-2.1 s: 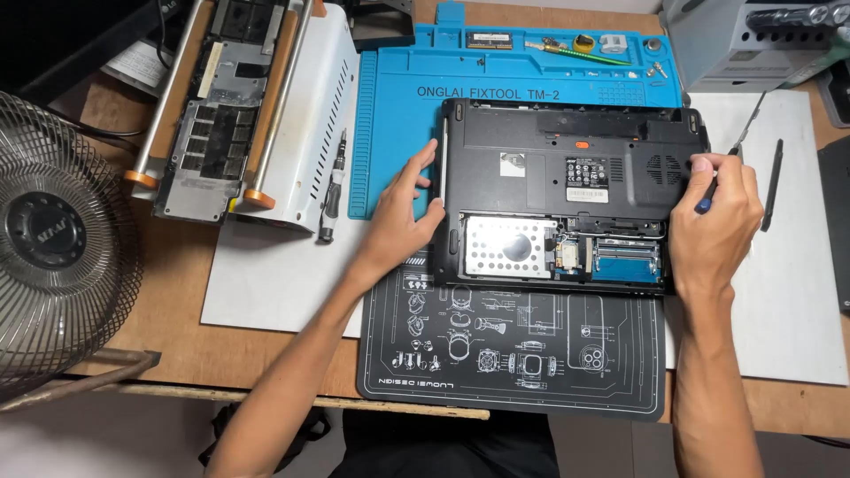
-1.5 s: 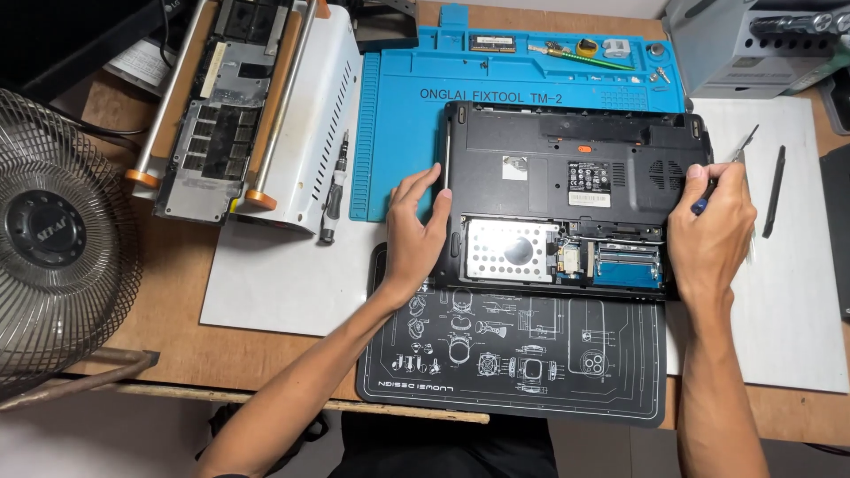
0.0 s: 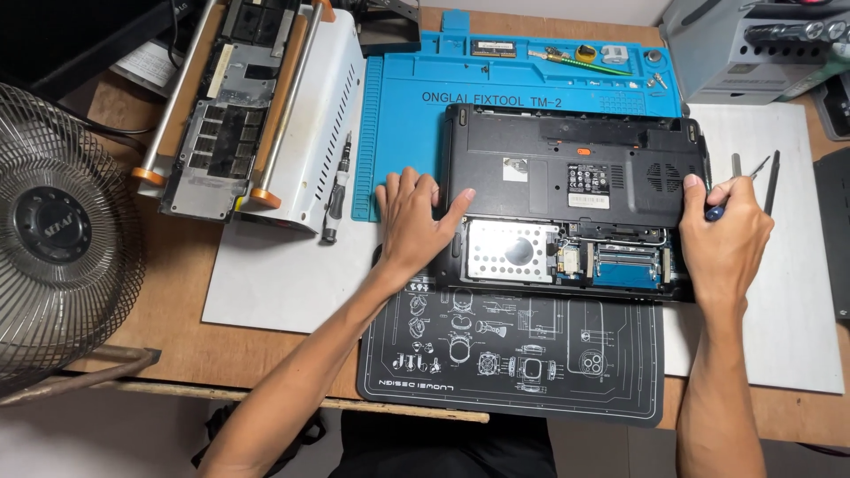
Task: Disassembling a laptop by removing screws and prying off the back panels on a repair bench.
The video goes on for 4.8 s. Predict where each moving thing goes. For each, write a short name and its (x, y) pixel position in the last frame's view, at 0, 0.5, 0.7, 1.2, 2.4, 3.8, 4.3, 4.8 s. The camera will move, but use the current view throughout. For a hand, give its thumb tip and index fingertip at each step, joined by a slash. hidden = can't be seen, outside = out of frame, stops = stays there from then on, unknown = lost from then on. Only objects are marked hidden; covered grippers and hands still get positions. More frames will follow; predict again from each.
black laptop: (571, 203) (568, 204) (565, 203) (532, 189) stops
blue-capped screwdriver: (740, 186) (732, 189) (729, 188) (697, 183) (695, 134) (662, 127) (658, 126) (602, 137)
left hand: (468, 195)/(431, 210) (465, 196)/(430, 211) (462, 195)/(427, 210) (430, 175)/(397, 195) (426, 164)/(398, 150) (496, 148)/(488, 115) (487, 144)/(473, 106) (484, 152)/(466, 114)
right hand: (695, 177)/(713, 205) (686, 180)/(707, 210) (681, 181)/(703, 208) (656, 179)/(677, 213) (677, 124)/(678, 123) (644, 134)/(631, 130) (641, 132)/(626, 132) (592, 151)/(576, 146)

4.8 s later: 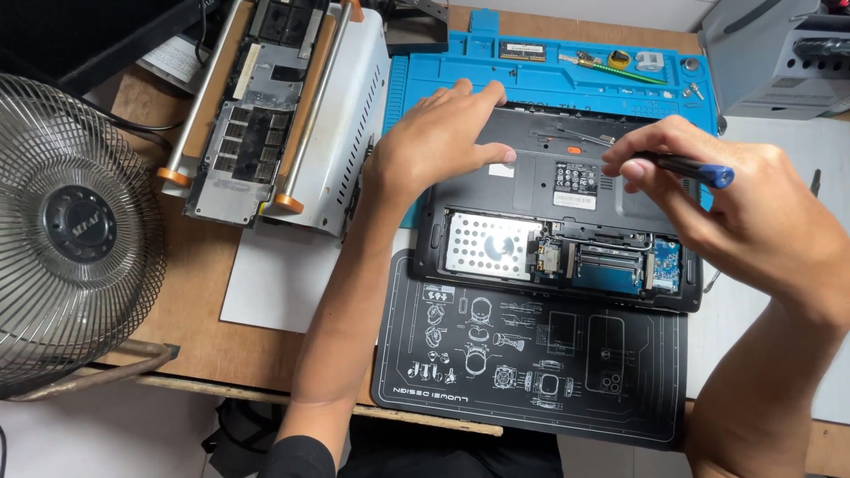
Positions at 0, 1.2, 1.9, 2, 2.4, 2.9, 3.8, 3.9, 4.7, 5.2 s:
blue-capped screwdriver: (641, 157) (607, 161) (692, 147) (723, 143) (817, 135) (817, 131) (775, 144) (775, 143) (769, 131) (784, 126)
black vented laptop cover panel: (263, 106) (267, 91) (407, 109) (446, 116) (538, 108) (632, 136) (597, 97) (600, 97) (610, 106) (630, 125)
left hand: (510, 161)/(493, 120) (319, 104)/(267, 64) (405, 154)/(397, 97) (441, 166)/(441, 103) (513, 170)/(535, 100) (615, 164)/(649, 96) (597, 177)/(643, 36) (603, 177)/(645, 37) (611, 191)/(633, 119) (597, 207)/(616, 202)
right hand: (630, 171)/(612, 164) (594, 175)/(579, 168) (664, 148)/(643, 148) (685, 143)/(666, 142) (790, 126)/(777, 128) (773, 118)/(738, 130) (686, 130)/(702, 110) (688, 128)/(705, 98) (698, 114)/(709, 92) (709, 116)/(709, 99)

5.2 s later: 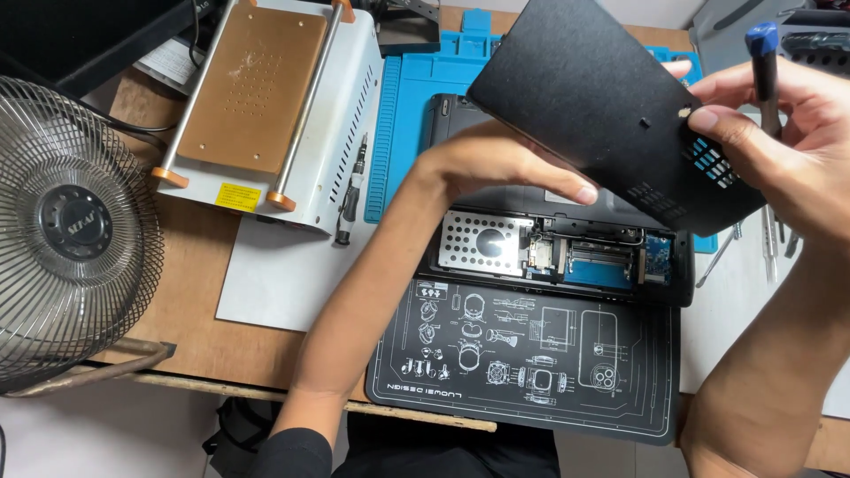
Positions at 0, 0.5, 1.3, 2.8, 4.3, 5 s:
blue-capped screwdriver: (769, 117) (735, 134) (608, 188) stops
black vented laptop cover panel: (615, 117) (610, 151) (557, 236) stops
left hand: (584, 198)/(605, 194) (513, 111)/(534, 44) (473, 204)/(467, 204) (464, 191)/(466, 192) stops
right hand: (695, 108)/(695, 91) (666, 129)/(666, 117) (580, 203)/(579, 211) (581, 198)/(568, 202) (575, 200)/(575, 209) (577, 202)/(576, 211)

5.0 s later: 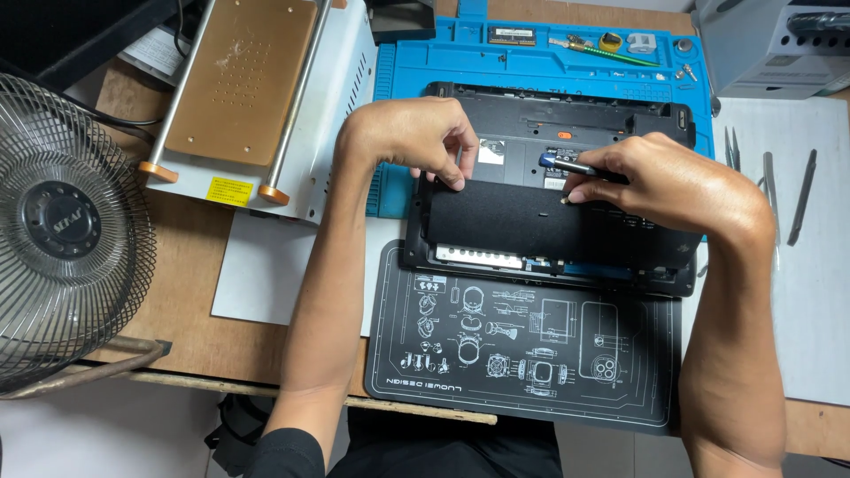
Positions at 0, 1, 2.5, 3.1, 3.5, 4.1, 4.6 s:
blue-capped screwdriver: (604, 174) (604, 176) (594, 191) (671, 162) (736, 251) (733, 245) (724, 244)
black vented laptop cover panel: (555, 224) (556, 225) (549, 244) stops
left hand: (461, 188)/(460, 188) (492, 85)/(478, 88) (444, 227)/(441, 207) stops
right hand: (576, 192)/(575, 202) (574, 193)/(572, 201) (570, 215)/(560, 208) (639, 152)/(671, 184) (673, 269)/(669, 217) (673, 263)/(669, 217) (668, 272)/(668, 212)

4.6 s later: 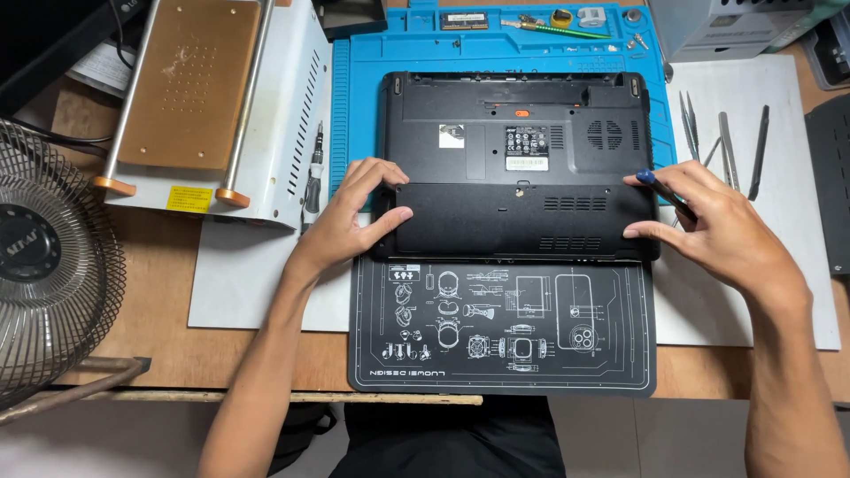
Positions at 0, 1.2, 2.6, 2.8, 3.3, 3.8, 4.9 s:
blue-capped screwdriver: (681, 204) (659, 202) (659, 205) (660, 201) (660, 204) (658, 223) (655, 254)
left hand: (409, 211)/(404, 193) (426, 256)/(420, 183) (427, 258)/(408, 185) (425, 259)/(396, 202) (428, 257)/(402, 202) (440, 254)/(417, 210) (565, 266)/(554, 192)
right hand: (632, 237)/(626, 179) (624, 251)/(625, 185) (632, 239)/(629, 188) (634, 240)/(627, 187) (637, 238)/(628, 189) (643, 242)/(622, 187) (604, 278)/(627, 195)

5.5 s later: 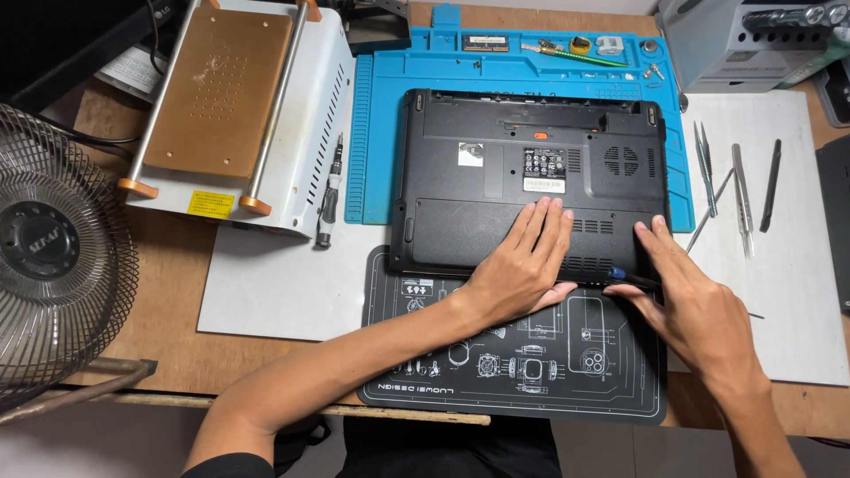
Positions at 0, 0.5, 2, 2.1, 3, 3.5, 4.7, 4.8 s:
black laptop: (531, 187) (531, 187) (531, 187) (531, 187) (520, 180) (515, 174) (508, 173) (508, 173)
blue-capped screwdriver: (664, 288) (664, 285) (672, 281) (670, 284) (660, 293) (656, 282) (579, 45) (565, 38)
black vented laptop cover panel: (530, 240) (530, 240) (529, 240) (530, 241) (517, 231) (512, 225) stops
left hand: (582, 287)/(572, 214) (581, 285)/(570, 214) (586, 288)/(585, 218) (587, 288)/(585, 220) (562, 262)/(577, 238) (535, 277)/(574, 233) (421, 54)/(412, 91) (415, 50)/(417, 86)
right hand: (612, 300)/(641, 225) (615, 300)/(635, 227) (618, 297)/(652, 222) (619, 297)/(652, 223) (604, 284)/(656, 230) (594, 284)/(646, 223) (578, 20)/(580, 38) (561, 22)/(561, 32)

